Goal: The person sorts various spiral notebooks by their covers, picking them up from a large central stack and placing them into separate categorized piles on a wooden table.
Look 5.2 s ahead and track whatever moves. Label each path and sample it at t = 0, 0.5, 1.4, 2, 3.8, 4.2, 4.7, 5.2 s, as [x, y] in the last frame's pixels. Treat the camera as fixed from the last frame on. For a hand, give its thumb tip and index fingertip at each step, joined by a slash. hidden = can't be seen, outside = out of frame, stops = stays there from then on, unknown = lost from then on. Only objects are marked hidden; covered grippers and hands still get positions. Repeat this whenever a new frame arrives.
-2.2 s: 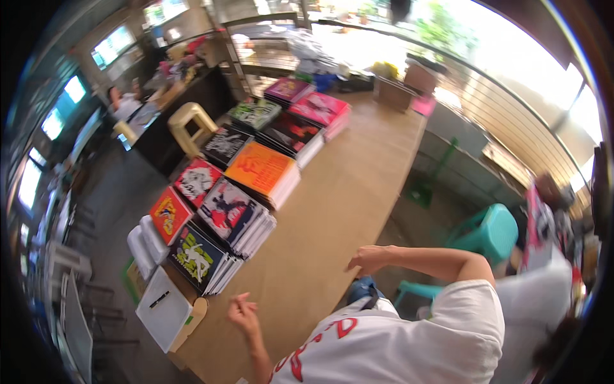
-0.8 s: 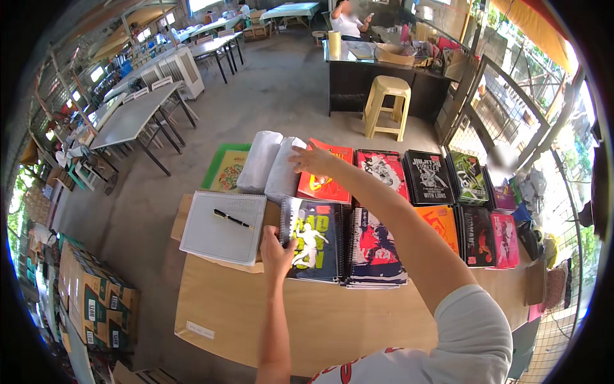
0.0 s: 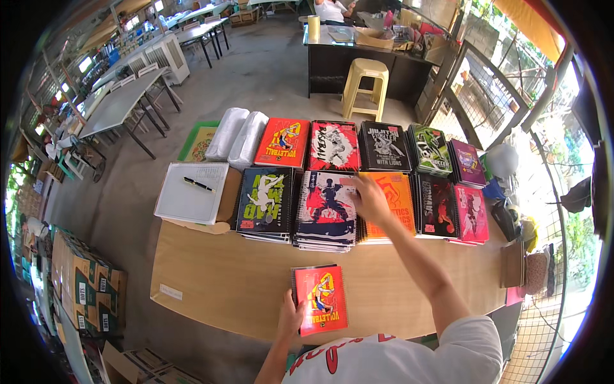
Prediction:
red and white baseball notebook: [335, 146] [343, 149] [331, 299] hidden hidden hidden hidden hidden
orange gymnastics notebook: [390, 202] [390, 202] [390, 202] [333, 303] hidden hidden hidden hidden
black jiujitsu notebook: [386, 147] [386, 147] [394, 147] [411, 198] [348, 283] hidden hidden hidden
black and red basketball notebook: [437, 205] [437, 205] [437, 205] [437, 205] [461, 210] [308, 305] hidden hidden
green soccer notebook: [432, 150] [432, 150] [432, 150] [432, 150] [515, 139] [373, 308] [371, 296] [371, 296]
left hand: [307, 302]/[290, 289] [316, 202]/[303, 193] [378, 208]/[365, 203] [316, 311]/[302, 297] [468, 216]/[473, 214] [308, 295]/[299, 285] [439, 265]/[449, 241] [464, 203]/[455, 193]
right hand: [350, 194]/[346, 182] [335, 153]/[316, 148] [386, 156]/[373, 148] [430, 188]/[429, 178] [515, 162]/[521, 152] [384, 297]/[383, 277] [473, 197]/[478, 188] [441, 175]/[449, 165]

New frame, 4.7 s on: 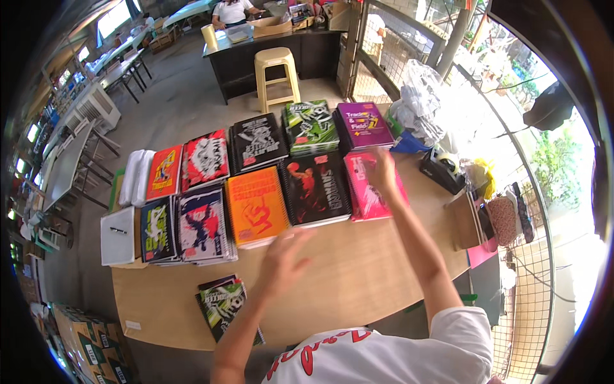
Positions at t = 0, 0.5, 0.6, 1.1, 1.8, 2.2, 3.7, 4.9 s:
pink tennis notebook: [372, 184] [356, 183] [353, 180] [216, 308] hidden hidden hidden hidden
purple track and field notebook: [365, 125] [349, 122] [361, 121] [223, 317] [220, 320] [220, 320] hidden hidden
navy badminton notebook: [157, 228] [157, 228] [157, 228] [157, 228] [157, 228] [148, 238] hidden hidden
red volleyball notebook: [164, 172] [164, 172] [164, 172] [164, 172] [164, 172] [159, 174] [204, 347] hidden
white and navy karate notebook: [202, 225] [202, 225] [202, 225] [202, 225] [202, 225] [202, 225] [190, 309] hidden
red and white baseball notebook: [205, 159] [205, 159] [205, 159] [205, 159] [205, 159] [205, 159] [209, 230] [233, 327]
black jiujitsu notebook: [258, 141] [258, 141] [258, 141] [258, 141] [258, 141] [258, 141] [258, 141] [281, 95]
left hand: [312, 260]/[311, 232] [349, 174]/[332, 166] [349, 171]/[332, 162] [202, 305]/[195, 298] [168, 268]/[164, 254] [166, 237]/[172, 234] [166, 300]/[156, 290] [267, 220]/[288, 205]
right hand: [364, 162]/[368, 149] [330, 147]/[339, 133] [349, 141]/[356, 134] [255, 297]/[235, 309] [186, 227]/[188, 212] [172, 172]/[181, 158] [234, 253]/[243, 200] [304, 126]/[322, 107]

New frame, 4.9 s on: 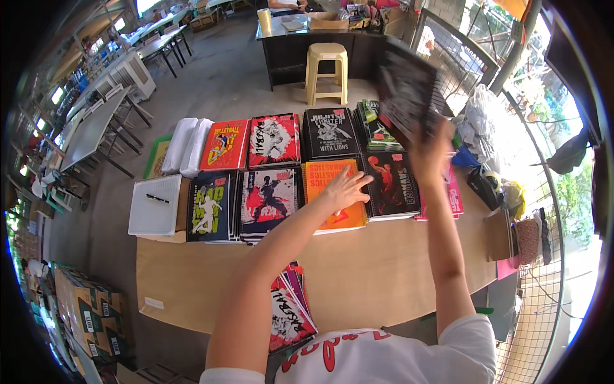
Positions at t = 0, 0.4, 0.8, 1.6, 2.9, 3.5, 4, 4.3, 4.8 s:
orange gymnastics notebook: [334, 194] [245, 301] hidden hidden hidden hidden hidden hidden hidden
black jiujitsu notebook: [408, 94] [298, 310] [269, 308] [273, 302] hidden hidden hidden hidden hidden
green soccer notebook: [376, 125] [376, 125] [376, 125] [393, 109] [284, 300] [284, 300] hidden hidden hidden
pink tennis notebook: [449, 190] [449, 190] [449, 190] [449, 190] [449, 190] [466, 192] [253, 284] [258, 280] [258, 280]
purple track and field notebook: [429, 132] [429, 132] [429, 132] [429, 132] [427, 134] [456, 112] [281, 310] stops
left hand: [341, 208]/[363, 197] [246, 281]/[242, 275] [248, 298]/[234, 292] [372, 182]/[359, 160] [441, 224]/[454, 209] [443, 206]/[452, 193] [245, 304]/[233, 296] [215, 279]/[192, 263] [191, 214]/[180, 210]
right hand: [415, 126]/[432, 113] [343, 308]/[353, 270] [288, 311]/[309, 283] [409, 116]/[414, 108] [434, 143]/[442, 137] [465, 123]/[466, 110] [303, 311]/[310, 277] [274, 261]/[275, 232] [215, 151]/[200, 151]

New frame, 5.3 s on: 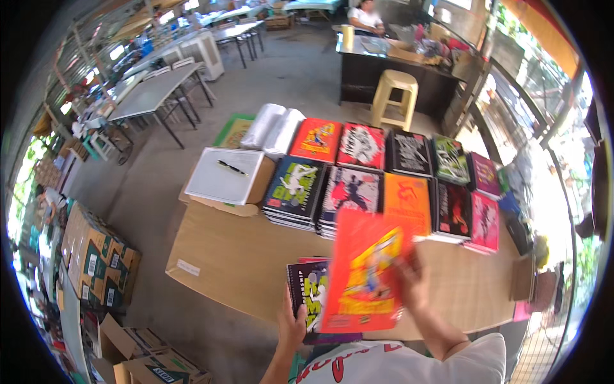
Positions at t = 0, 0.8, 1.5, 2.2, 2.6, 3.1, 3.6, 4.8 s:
red volleyball notebook: [368, 272] [334, 304] hidden hidden hidden hidden hidden hidden
white and navy karate notebook: [352, 193] [343, 201] [325, 273] [316, 276] hidden hidden hidden hidden
red and white baseball notebook: [362, 146] [351, 147] [342, 313] [311, 316] [311, 316] hidden hidden hidden
orange gymnastics notebook: [408, 202] [408, 202] [408, 202] [408, 202] [342, 292] hidden hidden hidden
black jiujitsu notebook: [410, 153] [410, 153] [410, 153] [407, 152] [436, 184] [329, 302] [329, 302] hidden
green soccer notebook: [451, 159] [451, 159] [451, 159] [451, 159] [451, 159] [451, 159] [446, 159] [341, 305]
left hand: [304, 306]/[289, 286] [329, 198]/[317, 187] [305, 295]/[295, 279] [394, 208]/[380, 203] [313, 295]/[298, 272] [415, 258]/[409, 240] [452, 220]/[465, 218] [310, 299]/[280, 280]
right hand: [396, 260]/[403, 240] [349, 166]/[324, 151] [360, 290]/[383, 271] [399, 157]/[385, 152] [451, 178]/[456, 158] [437, 200]/[439, 189] [444, 173]/[429, 159] [396, 281]/[402, 266]

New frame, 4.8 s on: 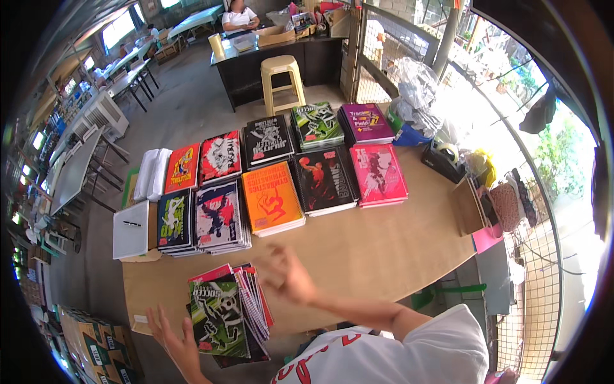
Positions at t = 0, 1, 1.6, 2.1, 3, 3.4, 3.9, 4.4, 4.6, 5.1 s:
pink tennis notebook: [378, 173] [211, 299] [199, 283] hidden hidden hidden hidden hidden hidden hidden
purple track and field notebook: [367, 122] [291, 234] [215, 326] [215, 326] [194, 313] [157, 306] [155, 307] [155, 307] [155, 307] hidden
navy badminton notebook: [174, 219] [174, 219] [174, 219] [174, 219] [174, 219] [174, 219] [171, 221] [147, 227] [131, 249] [175, 346]
red volleyball notebook: [182, 167] [182, 167] [182, 167] [182, 167] [182, 167] [182, 167] [180, 170] [171, 149] [184, 161] [158, 307]
left hand: [183, 317]/[160, 308] [190, 309]/[176, 297] [180, 374]/[190, 351] [179, 344]/[191, 335] [174, 305]/[189, 296] [149, 300]/[150, 290] [179, 229]/[189, 228] [146, 222]/[149, 220] [111, 241]/[108, 232] [129, 299]/[138, 293]
right hand: [263, 279]/[257, 264] [316, 194]/[311, 178] [205, 274]/[208, 240] [252, 256]/[256, 246] [228, 281]/[215, 292] [189, 288]/[196, 281] [182, 171]/[199, 161] [182, 158]/[173, 128] [203, 158]/[187, 123] [173, 299]/[161, 272]

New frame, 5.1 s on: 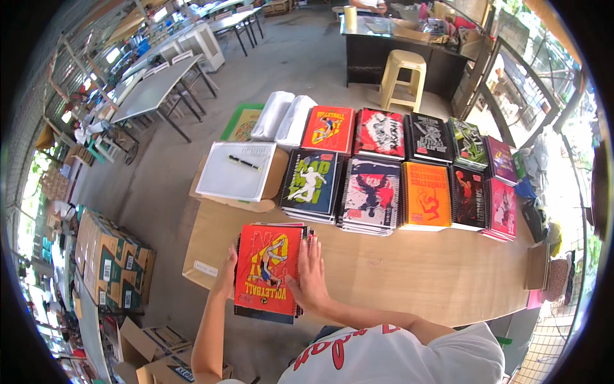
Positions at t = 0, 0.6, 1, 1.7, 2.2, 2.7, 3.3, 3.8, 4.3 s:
red volleyball notebook: [269, 268] [266, 249] hidden hidden hidden hidden hidden hidden hidden
white and navy karate notebook: [371, 193] [383, 186] [277, 259] hidden hidden hidden hidden hidden hidden
red and white baseball notebook: [381, 132] [391, 129] [391, 185] [274, 257] [274, 257] hidden hidden hidden hidden
orange gymnastics notebook: [426, 195] [426, 195] [426, 195] [426, 195] [437, 197] [287, 250] [262, 218] hidden hidden
black jiujitsu notebook: [430, 137] [430, 137] [430, 137] [430, 137] [445, 134] [426, 229] [275, 271] [370, 266] [370, 266]
left hand: [232, 249]/[238, 240] [407, 203]/[415, 207] [248, 229]/[247, 217] [396, 244]/[412, 215] [442, 213]/[462, 211] [253, 218]/[250, 212] [251, 254]/[231, 231] [478, 221]/[495, 213] [453, 187]/[450, 180]
right hand: [304, 268]/[312, 235] [408, 135]/[417, 126] [420, 206]/[433, 153] [445, 161]/[456, 150] [458, 136]/[463, 131] [449, 238]/[454, 194] [289, 280]/[310, 244] [484, 155]/[489, 152] [487, 135]/[489, 131]

